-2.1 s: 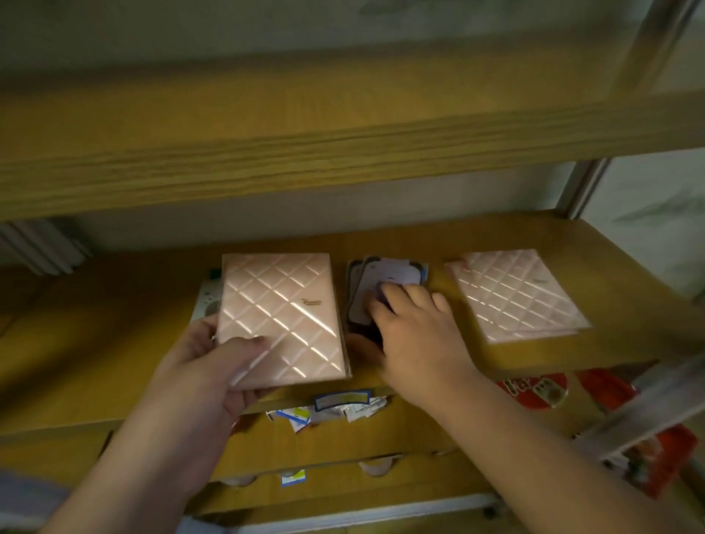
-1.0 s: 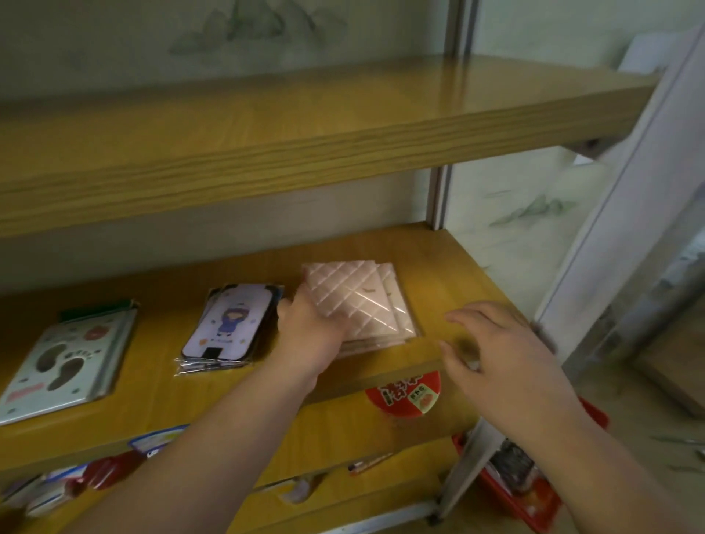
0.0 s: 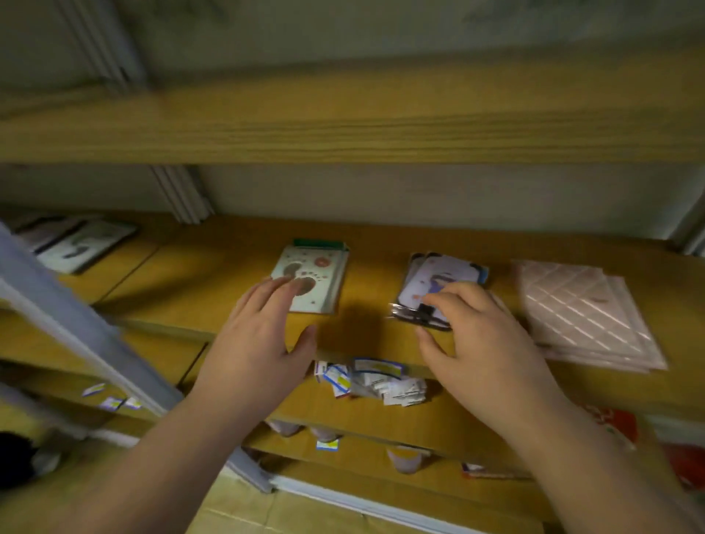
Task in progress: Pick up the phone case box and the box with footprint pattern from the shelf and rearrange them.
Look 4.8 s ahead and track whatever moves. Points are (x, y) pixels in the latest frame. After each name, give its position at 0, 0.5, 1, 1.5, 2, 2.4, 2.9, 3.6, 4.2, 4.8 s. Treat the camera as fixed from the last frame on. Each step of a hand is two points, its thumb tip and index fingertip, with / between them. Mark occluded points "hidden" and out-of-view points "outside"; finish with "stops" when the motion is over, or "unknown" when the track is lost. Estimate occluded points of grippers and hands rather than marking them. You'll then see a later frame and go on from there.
purple cartoon phone case box: hidden (35, 239) (35, 239) (35, 239) (35, 239) (35, 238) outside outside outside outside
green footprint pattern box: (86, 244) (86, 244) (86, 244) (86, 244) (86, 244) (86, 244) (86, 244) (83, 251) (13, 272) outside
left hand: (313, 327)/(301, 280) outside outside outside outside (39, 243)/(46, 226) (2, 233)/(8, 224) outside outside outside
right hand: (421, 328)/(424, 298) (92, 366)/(116, 324) outside outside outside outside/(9, 256) (15, 260)/(57, 254) (55, 256)/(87, 257) outside/(6, 268) outside

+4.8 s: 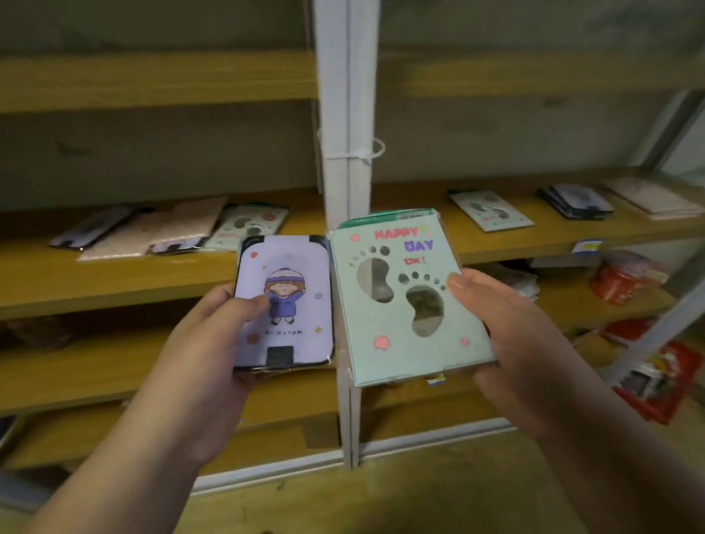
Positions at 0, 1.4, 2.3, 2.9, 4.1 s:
purple cartoon phone case box: (284, 302) (489, 197) (595, 173) (601, 180) (629, 171)
green footprint pattern box: (410, 297) (511, 200) (492, 207) stops
left hand: (271, 302)/(274, 301) (469, 213)/(465, 203) (556, 185)/(547, 173) (566, 190)/(553, 187) (498, 233)/(466, 211)
right hand: (454, 289)/(428, 280) (534, 192)/(527, 200) (636, 188)/(626, 178) (685, 189)/(669, 180) (560, 209)/(541, 195)

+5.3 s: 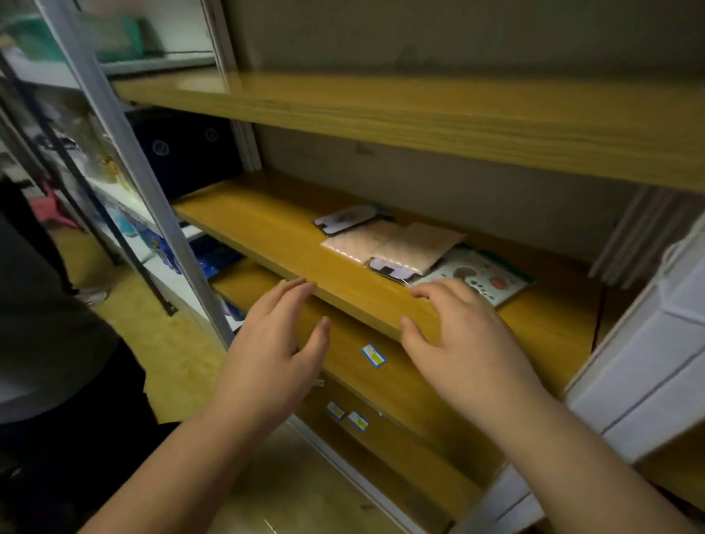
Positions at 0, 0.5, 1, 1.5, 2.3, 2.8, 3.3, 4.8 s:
purple cartoon phone case box: (348, 218) (348, 218) (351, 214) (334, 226) (357, 222) (374, 241) (366, 299) outside
pink quilted envelope: (420, 247) (420, 247) (420, 247) (420, 247) (422, 248) (465, 273) (459, 359) hidden
left hand: (332, 317)/(316, 270) (351, 258)/(351, 236) (354, 226)/(344, 211) (333, 209)/(323, 204) (342, 216)/(346, 215) (362, 237)/(366, 233) (355, 299)/(359, 280) outside
right hand: (400, 317)/(403, 283) (405, 284)/(418, 262) (381, 264)/(397, 245) (401, 268)/(419, 253) (426, 241)/(433, 247) (476, 281)/(468, 276) (490, 381)/(475, 360) unknown

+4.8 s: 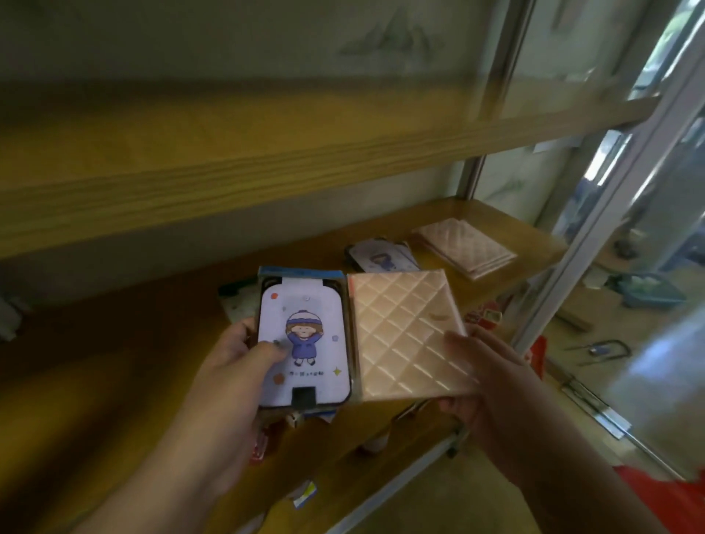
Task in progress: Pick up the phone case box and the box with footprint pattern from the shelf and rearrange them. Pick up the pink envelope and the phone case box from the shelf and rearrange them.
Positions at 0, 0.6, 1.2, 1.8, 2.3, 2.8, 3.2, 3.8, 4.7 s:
purple cartoon phone case box: (304, 341) (387, 264) (389, 256) stops
pink quilted envelope: (411, 335) (478, 274) (498, 257) (468, 235) (478, 233) (478, 233) hidden hidden hidden
left hand: (293, 339)/(287, 318) (384, 261)/(359, 244) (389, 259)/(375, 240) (442, 260)/(436, 239) (427, 278)/(404, 254) (357, 333)/(321, 305) (178, 524)/(105, 472) unknown
right hand: (445, 344)/(425, 332) (497, 275)/(487, 272) (523, 249)/(508, 245) (491, 227)/(485, 227) (488, 237)/(474, 222) (437, 287)/(417, 263) (325, 406)/(302, 355) unknown

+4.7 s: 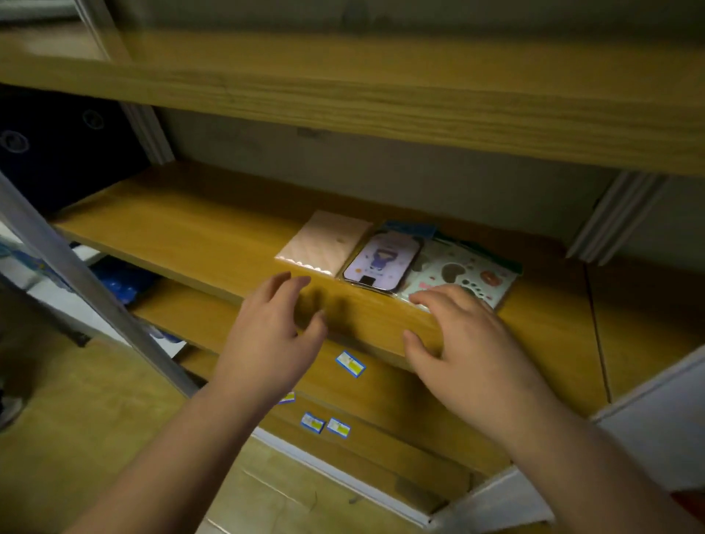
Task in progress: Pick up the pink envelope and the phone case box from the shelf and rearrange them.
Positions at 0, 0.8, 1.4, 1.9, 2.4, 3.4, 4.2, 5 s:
pink quilted envelope: (324, 242) (307, 247) (286, 280) (277, 268) (288, 272) (370, 375) outside outside
purple cartoon phone case box: (382, 260) (382, 260) (382, 259) (380, 265) (378, 259) (529, 494) hidden hidden
left hand: (323, 314)/(307, 276) (322, 277)/(293, 223) (273, 266)/(257, 230) (252, 254)/(259, 250) (261, 259)/(270, 254) (343, 366)/(343, 347) outside outside
right hand: (402, 331)/(406, 290) (366, 323)/(382, 288) (366, 260)/(417, 253) (366, 262)/(399, 268) (356, 270)/(378, 271) (610, 519)/(592, 500) unknown

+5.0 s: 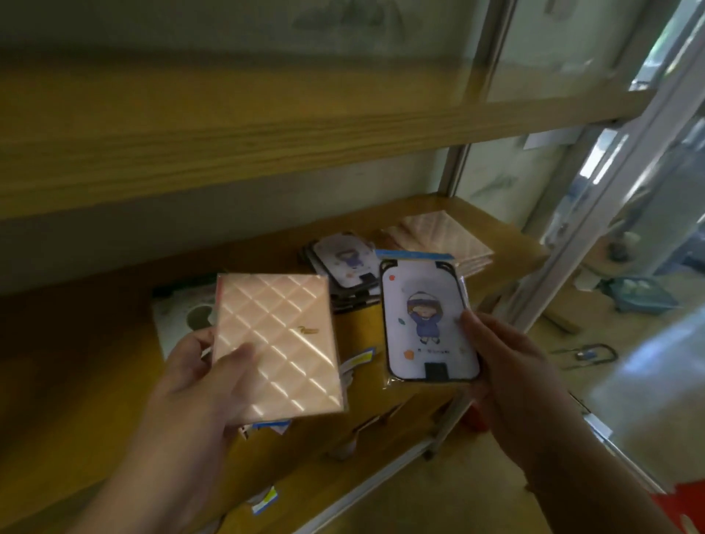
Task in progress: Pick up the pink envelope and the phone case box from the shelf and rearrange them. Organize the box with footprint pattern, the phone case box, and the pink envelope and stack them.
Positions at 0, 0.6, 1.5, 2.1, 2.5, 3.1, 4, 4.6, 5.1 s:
pink quilted envelope: (277, 347) (277, 318) (421, 241) (420, 243) (421, 243) (421, 243) hidden hidden hidden
purple cartoon phone case box: (426, 318) (340, 260) (338, 260) (338, 260) (338, 260) (338, 260) hidden hidden hidden
left hand: (250, 343)/(246, 326) (274, 315)/(250, 301) (440, 235)/(421, 221) (436, 241)/(415, 230) (427, 256)/(400, 233) (109, 483)/(30, 438) unknown
right hand: (465, 317)/(441, 315) (349, 240)/(363, 231) (505, 247)/(501, 220) (505, 251)/(498, 224) (452, 242)/(443, 220) (283, 341)/(274, 302) unknown

